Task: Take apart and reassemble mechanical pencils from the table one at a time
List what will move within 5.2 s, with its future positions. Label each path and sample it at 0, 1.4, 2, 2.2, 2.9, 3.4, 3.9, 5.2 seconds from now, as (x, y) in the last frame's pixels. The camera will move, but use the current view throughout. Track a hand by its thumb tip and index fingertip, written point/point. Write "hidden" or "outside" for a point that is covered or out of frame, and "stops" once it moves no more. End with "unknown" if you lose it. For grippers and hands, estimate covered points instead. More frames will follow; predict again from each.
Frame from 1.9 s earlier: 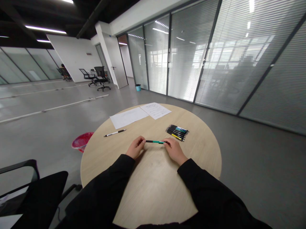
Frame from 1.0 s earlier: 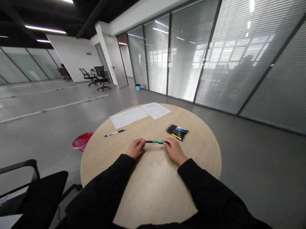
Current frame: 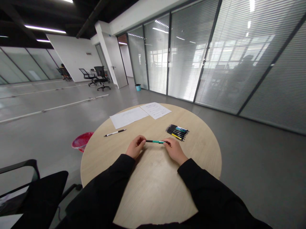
right hand: (164, 143)/(161, 142) (167, 139)/(166, 138) (168, 138)/(166, 139) (168, 138)/(166, 139) (168, 138)/(167, 140) (167, 139)/(166, 138) (167, 138)/(166, 138) (168, 138)/(167, 141)

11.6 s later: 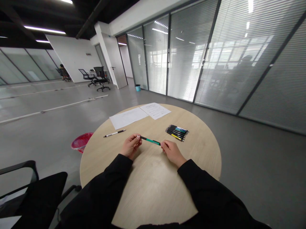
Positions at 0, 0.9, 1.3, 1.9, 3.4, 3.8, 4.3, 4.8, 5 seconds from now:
green and black mechanical pencil: (150, 141) (148, 144) (149, 146) (149, 147) (147, 144) (149, 142) (156, 142) (173, 139) (173, 138)
left hand: (141, 137)/(140, 137) (148, 137)/(147, 137) (150, 140)/(150, 140) (151, 141)/(149, 142) (146, 137)/(144, 141) (146, 137)/(144, 141) (148, 139)/(146, 143) (148, 141)/(146, 145) (149, 142)/(146, 145)
right hand: (161, 143)/(162, 150) (151, 158)/(148, 156) (150, 159)/(149, 159) (150, 159)/(150, 159) (154, 157)/(149, 152) (162, 149)/(162, 150) (168, 146)/(168, 148) (184, 143)/(184, 146) (185, 143)/(185, 146)

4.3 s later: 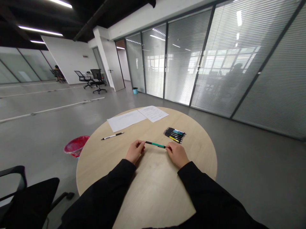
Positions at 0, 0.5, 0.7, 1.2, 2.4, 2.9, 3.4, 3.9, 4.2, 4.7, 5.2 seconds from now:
green and black mechanical pencil: (155, 144) (171, 141) stops
white and black mechanical pencil: (113, 136) (113, 136) (113, 136) (113, 136) (113, 136) (113, 136) (113, 136) (113, 136) (111, 137) (116, 144) (139, 145)
left hand: (147, 141)/(145, 146) (147, 144)/(145, 147) (147, 144)/(145, 147) (147, 144)/(145, 147) (148, 145)/(146, 148) (148, 146)/(146, 149) (134, 139)/(134, 137) (126, 136)/(124, 135) (120, 137)/(122, 139) (129, 139)/(130, 141) (149, 146)/(151, 148)
right hand: (166, 149)/(166, 151) (182, 146)/(182, 148) (183, 145)/(182, 148) (182, 144)/(182, 147) (182, 144)/(182, 146) (182, 144)/(182, 144) (176, 145)/(175, 147) (174, 146)/(173, 148) (173, 147)/(173, 148) (173, 147)/(173, 148) (171, 148)/(170, 150)

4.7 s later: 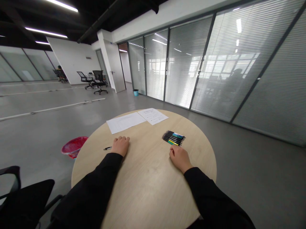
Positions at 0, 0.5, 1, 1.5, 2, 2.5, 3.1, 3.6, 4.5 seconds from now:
white and black mechanical pencil: (114, 147) (137, 148) (152, 151) (156, 149) (149, 146) (151, 147) stops
left hand: (127, 141)/(128, 143) (148, 149)/(150, 152) (154, 156)/(155, 156) (147, 147)/(147, 148) (140, 146)/(137, 146) (142, 149)/(139, 149) stops
right hand: (172, 151)/(171, 152) (170, 152)/(169, 154) (160, 154)/(157, 146) (157, 151)/(155, 150) (162, 148)/(160, 147) (162, 148)/(162, 147) stops

